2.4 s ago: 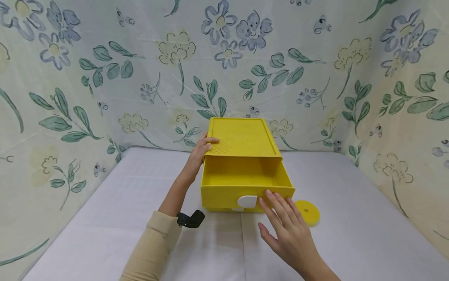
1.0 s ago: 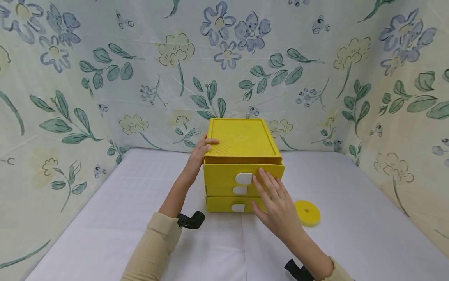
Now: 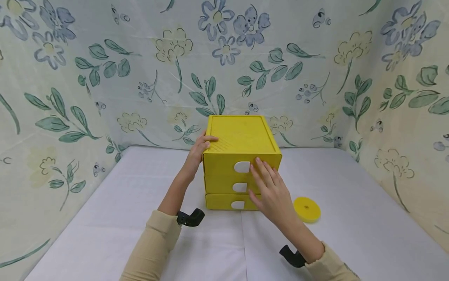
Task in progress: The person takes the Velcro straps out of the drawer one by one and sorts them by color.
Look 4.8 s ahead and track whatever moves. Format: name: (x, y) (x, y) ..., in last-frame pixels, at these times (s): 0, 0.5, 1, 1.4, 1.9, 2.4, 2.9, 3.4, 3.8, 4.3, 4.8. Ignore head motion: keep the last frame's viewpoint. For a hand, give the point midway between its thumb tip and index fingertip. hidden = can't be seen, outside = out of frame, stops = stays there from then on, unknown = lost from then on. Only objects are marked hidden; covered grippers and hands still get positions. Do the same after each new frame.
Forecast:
yellow plastic drawer with white handle: (241, 184) (241, 184) (241, 184) (241, 184) (241, 184) (240, 184) (240, 185) (240, 184) (241, 191) (242, 195) (242, 200)
right hand: (255, 180) (252, 184) (243, 191) (242, 191) (242, 190) (241, 189) (240, 189) (240, 190) (242, 196) (242, 201) (243, 205)

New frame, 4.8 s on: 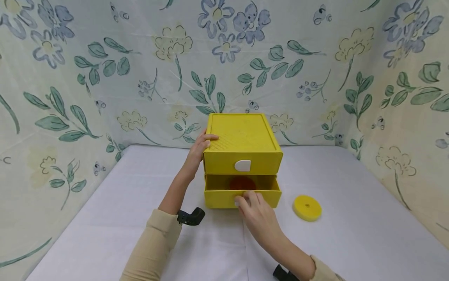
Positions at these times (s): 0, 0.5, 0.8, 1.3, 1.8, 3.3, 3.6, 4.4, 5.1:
yellow plastic drawer with white handle: (243, 199) (243, 203) (244, 205) (244, 207) (245, 213) (245, 221) stops
right hand: (243, 204) (244, 206) (244, 209) (244, 214) (245, 219) (243, 233) (242, 230) (235, 202) (237, 197)

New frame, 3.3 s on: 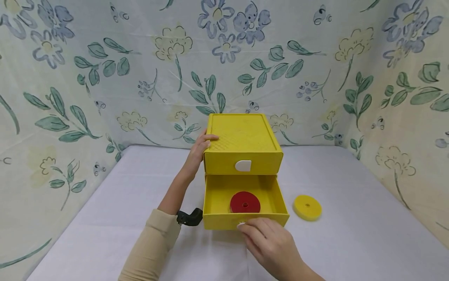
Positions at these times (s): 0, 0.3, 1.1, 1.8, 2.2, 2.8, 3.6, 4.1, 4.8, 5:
right hand: (245, 233) (243, 230) (236, 202) (238, 197) (240, 197) (240, 199) (240, 205) (241, 209) stops

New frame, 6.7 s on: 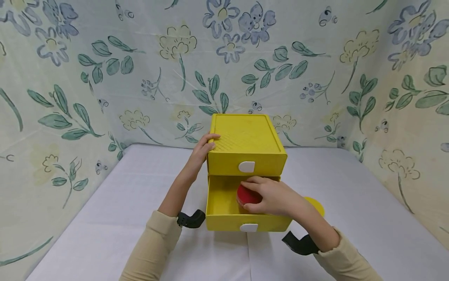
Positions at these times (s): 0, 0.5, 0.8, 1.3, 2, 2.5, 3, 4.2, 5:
red Velcro strap roll: (250, 196) (254, 195) (257, 195) (263, 196) (275, 199) (287, 200) (297, 201) (319, 209) (328, 224)
right hand: (247, 196) (249, 197) (253, 195) (258, 197) (270, 201) (283, 200) (292, 202) (314, 208) (324, 223)

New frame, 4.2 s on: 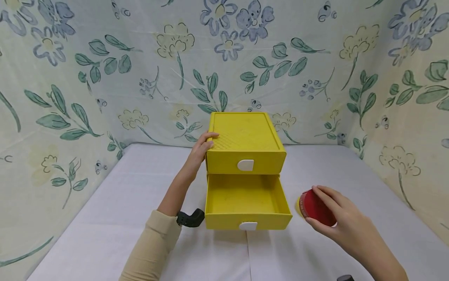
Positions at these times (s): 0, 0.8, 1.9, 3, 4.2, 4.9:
red Velcro strap roll: (318, 208) (327, 222) (323, 232) (320, 233) stops
right hand: (313, 206) (324, 221) (319, 232) (316, 235) (304, 210) (267, 236)

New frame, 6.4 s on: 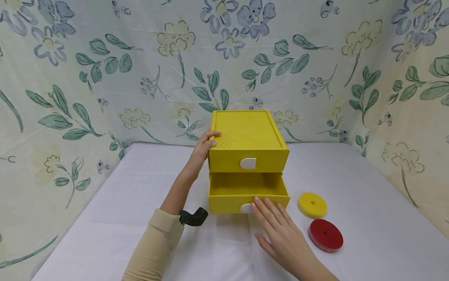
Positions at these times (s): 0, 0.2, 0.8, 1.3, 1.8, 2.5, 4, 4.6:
yellow plastic drawer with white handle: (249, 205) (248, 200) (247, 190) (246, 184) stops
right hand: (258, 221) (257, 217) (254, 206) (253, 200) (253, 196) (248, 197) (245, 203) (247, 207)

